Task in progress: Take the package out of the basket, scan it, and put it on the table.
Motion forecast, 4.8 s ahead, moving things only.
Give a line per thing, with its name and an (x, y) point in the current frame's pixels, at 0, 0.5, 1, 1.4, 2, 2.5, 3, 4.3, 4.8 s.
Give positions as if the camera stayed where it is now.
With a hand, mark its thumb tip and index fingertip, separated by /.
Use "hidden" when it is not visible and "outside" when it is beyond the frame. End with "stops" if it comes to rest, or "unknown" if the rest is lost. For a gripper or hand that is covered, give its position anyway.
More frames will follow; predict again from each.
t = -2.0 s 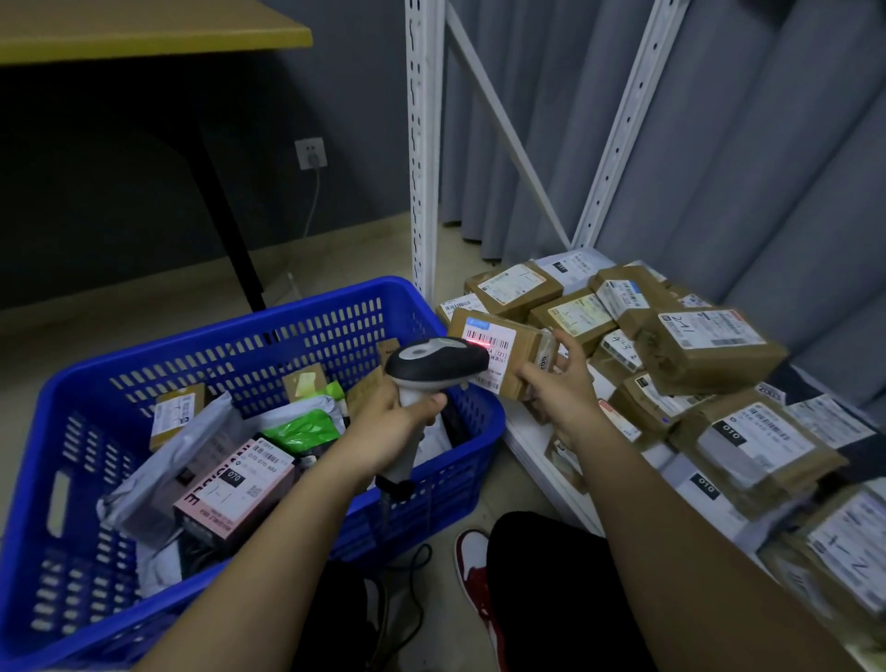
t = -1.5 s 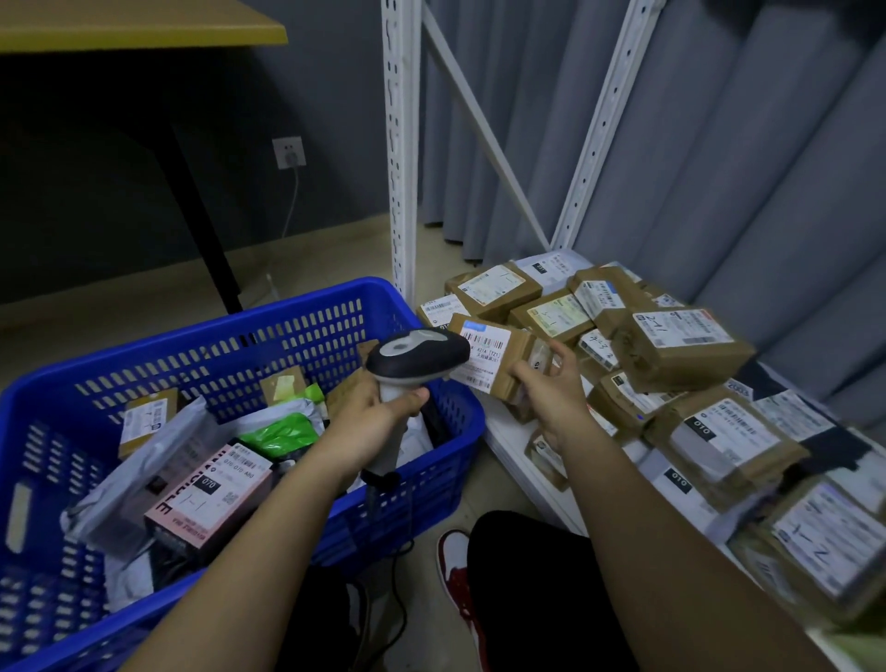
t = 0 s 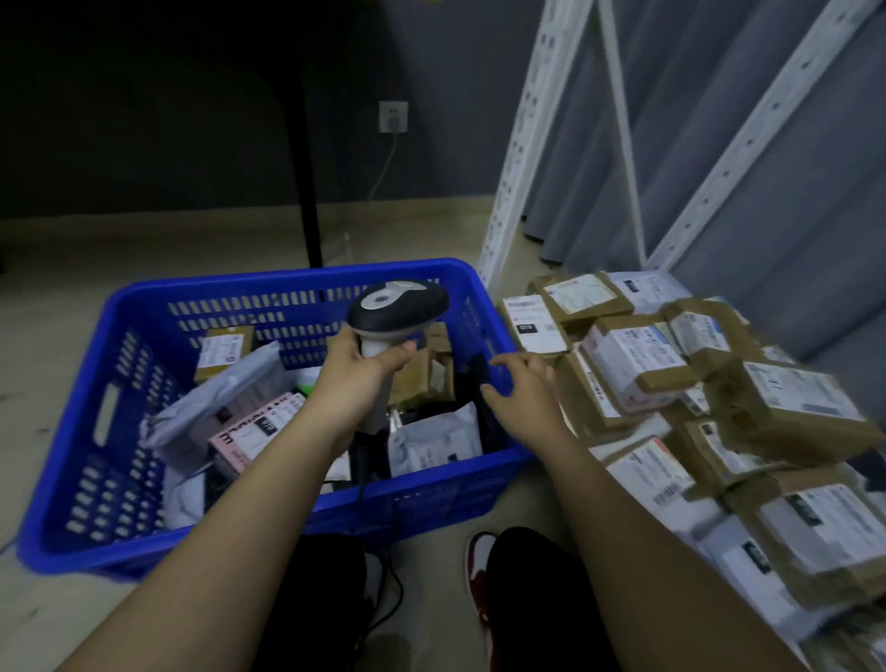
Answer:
handheld barcode scanner: (386, 334) (299, 333) (268, 343) (321, 328) (463, 353) (477, 351) (474, 357) (515, 396) (572, 409)
brown box marked 2-3: (419, 377) (397, 371) (394, 374) (411, 358) (542, 409) (601, 401) (557, 395) (613, 411) (678, 466)
left hand: (411, 340)/(394, 316) (323, 338)/(307, 314) (291, 347)/(279, 333) (344, 327)/(327, 310) (493, 361)/(472, 336) (508, 358)/(478, 329) (505, 367)/(493, 339) (540, 412)/(525, 379) (598, 423)/(579, 396)
right hand: (485, 382)/(492, 360) (410, 399)/(419, 360) (414, 384)/(403, 342) (407, 369)/(442, 335) (613, 378)/(569, 399) (629, 399)/(675, 375) (556, 428)/(574, 406) (603, 437)/(635, 425) (679, 481)/(678, 494)

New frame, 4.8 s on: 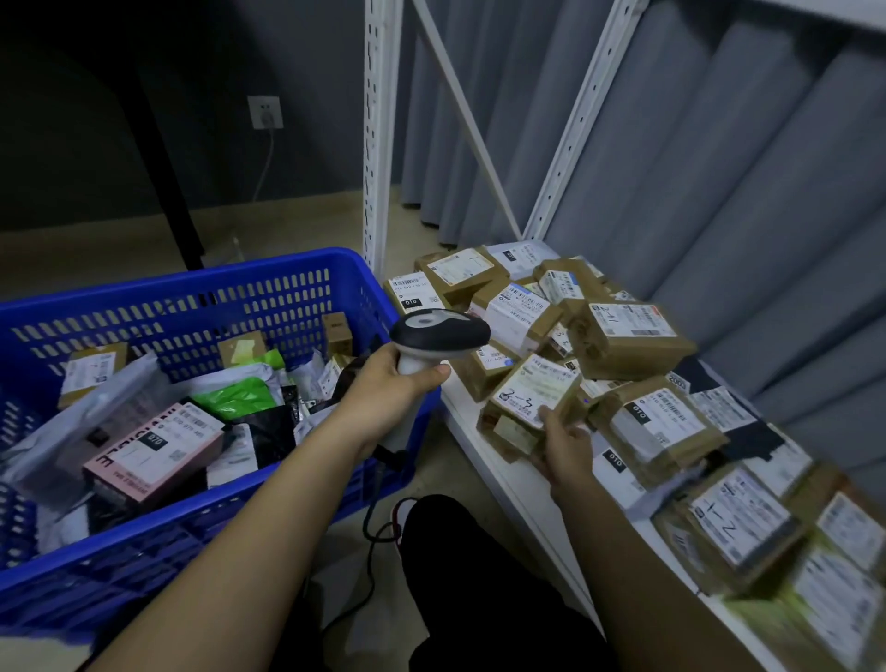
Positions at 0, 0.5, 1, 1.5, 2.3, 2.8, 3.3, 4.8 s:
handheld barcode scanner: (425, 356) (392, 355) (361, 348) (282, 341) outside outside (278, 366) (572, 449)
long grey poly mailer: (86, 427) (86, 427) (86, 427) (86, 427) (109, 396) (136, 351) (424, 363) (619, 488)
left hand: (444, 363)/(433, 345) (410, 361)/(398, 344) (380, 352)/(372, 337) (302, 343)/(300, 330) outside (3, 373)/outside (307, 363)/(287, 337) (609, 464)/(575, 419)
right hand: (541, 409)/(547, 422) (533, 430)/(528, 437) (520, 405)/(514, 413) (389, 392)/(396, 393) (74, 441)/(39, 402) (133, 358)/(156, 338) (459, 348)/(458, 351) (640, 493)/(640, 432)

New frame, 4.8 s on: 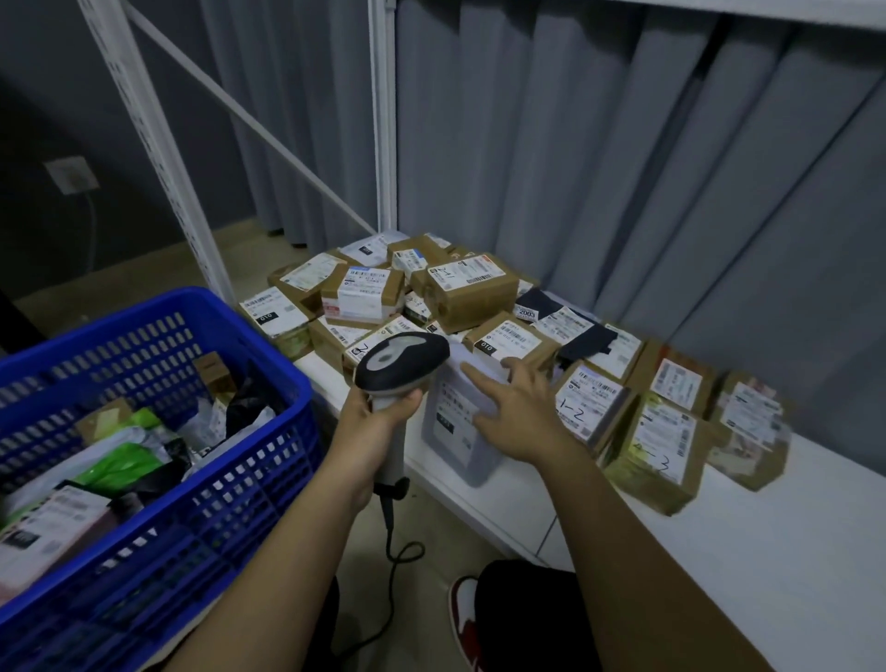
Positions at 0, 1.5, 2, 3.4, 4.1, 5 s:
handheld barcode scanner: (395, 388) (353, 422) (415, 375) outside outside (301, 404)
long grey poly mailer: (465, 412) (466, 410) (607, 326) hidden hidden (578, 326)
pink and black box: (48, 538) (48, 538) (48, 538) (48, 538) (42, 541) (438, 386)
left hand: (421, 388)/(396, 363) (379, 426)/(364, 389) (438, 377)/(412, 344) outside outside (326, 402)/(304, 373)
right hand: (476, 408)/(465, 358) (509, 364)/(523, 350) (653, 340)/(669, 358) (41, 524)/(41, 499) (30, 574)/outside (451, 345)/(458, 366)

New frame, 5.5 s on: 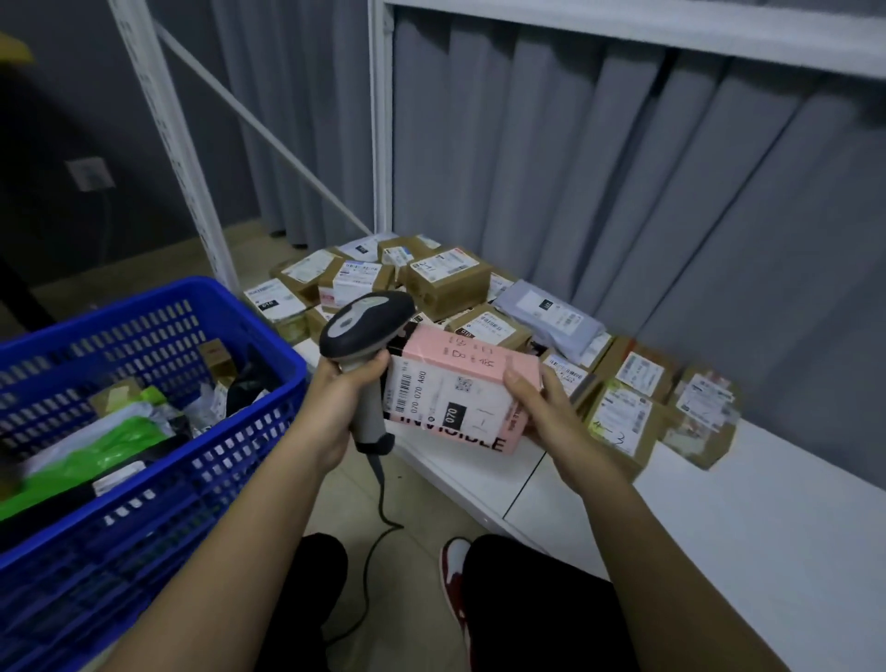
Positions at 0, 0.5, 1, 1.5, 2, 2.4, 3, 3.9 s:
handheld barcode scanner: (364, 352) (362, 345) (323, 367) (349, 371) (400, 348) (460, 347) (455, 344) outside
pink and black box: (461, 388) (428, 352) (438, 361) (440, 359) (502, 351) (626, 376) (618, 338) hidden
left hand: (389, 352)/(380, 331) (384, 352)/(378, 330) (347, 366)/(323, 337) (367, 378)/(355, 340) (423, 354)/(408, 322) (480, 354)/(465, 334) (473, 348)/(458, 322) outside
right hand: (502, 375)/(505, 363) (432, 396)/(454, 359) (419, 406)/(458, 375) (417, 404)/(454, 375) (496, 383)/(504, 375) (638, 385)/(637, 391) (591, 351)/(603, 341) (146, 483)/(139, 444)

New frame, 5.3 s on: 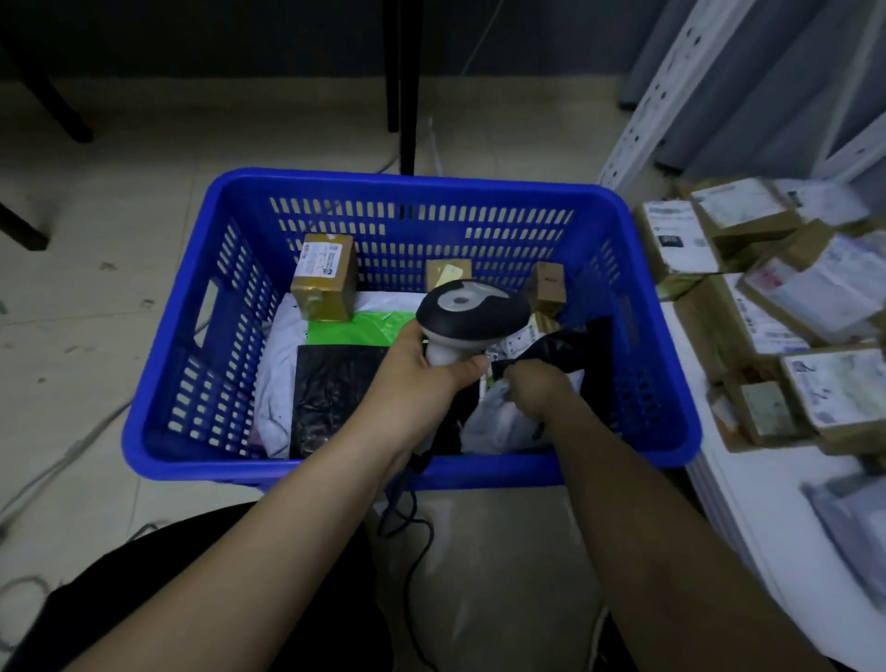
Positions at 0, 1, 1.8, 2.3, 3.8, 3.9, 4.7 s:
handheld barcode scanner: (461, 339) outside outside outside outside outside outside
white poly mailer labelled 231: (509, 413) outside outside outside (855, 581) (835, 542) (795, 509)
left hand: (482, 356)/(464, 316) outside outside outside outside outside outside
right hand: (512, 386)/(513, 387) outside outside outside outside outside (775, 605)/(810, 563)

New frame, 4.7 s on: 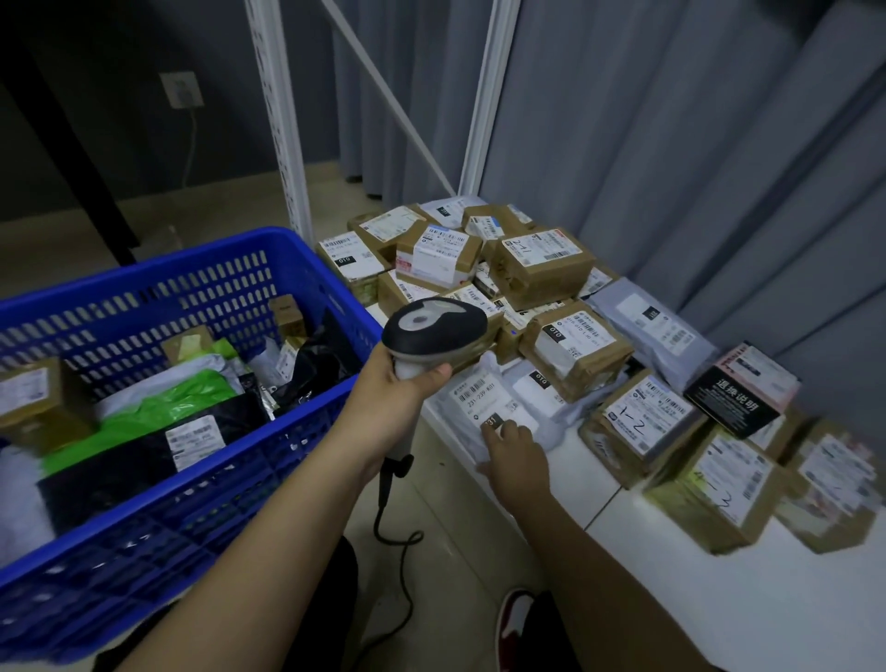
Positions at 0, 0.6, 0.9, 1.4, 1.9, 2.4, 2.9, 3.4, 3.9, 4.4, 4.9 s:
handheld barcode scanner: (424, 356) (313, 373) (215, 388) (180, 358) (188, 362) (288, 332) (777, 461) outside hidden hidden outside
flat black poly mailer: (163, 454) (163, 454) (163, 454) (163, 454) (180, 478) (170, 398) (430, 346) (703, 533) outside outside outside
left hand: (446, 361)/(430, 327) (325, 391)/(331, 371) (166, 437)/(204, 404) (90, 458)/(102, 458) (168, 457)/(153, 426) (188, 355)/(175, 366) (481, 273)/(467, 273) (847, 370)/(779, 348) outside outside outside
right hand: (478, 477)/(489, 437) (330, 411)/(304, 371) (210, 407)/(206, 390) (174, 365)/(177, 374) (176, 365)/(183, 373) (274, 342)/(283, 344) (695, 461)/(701, 455) outside unknown

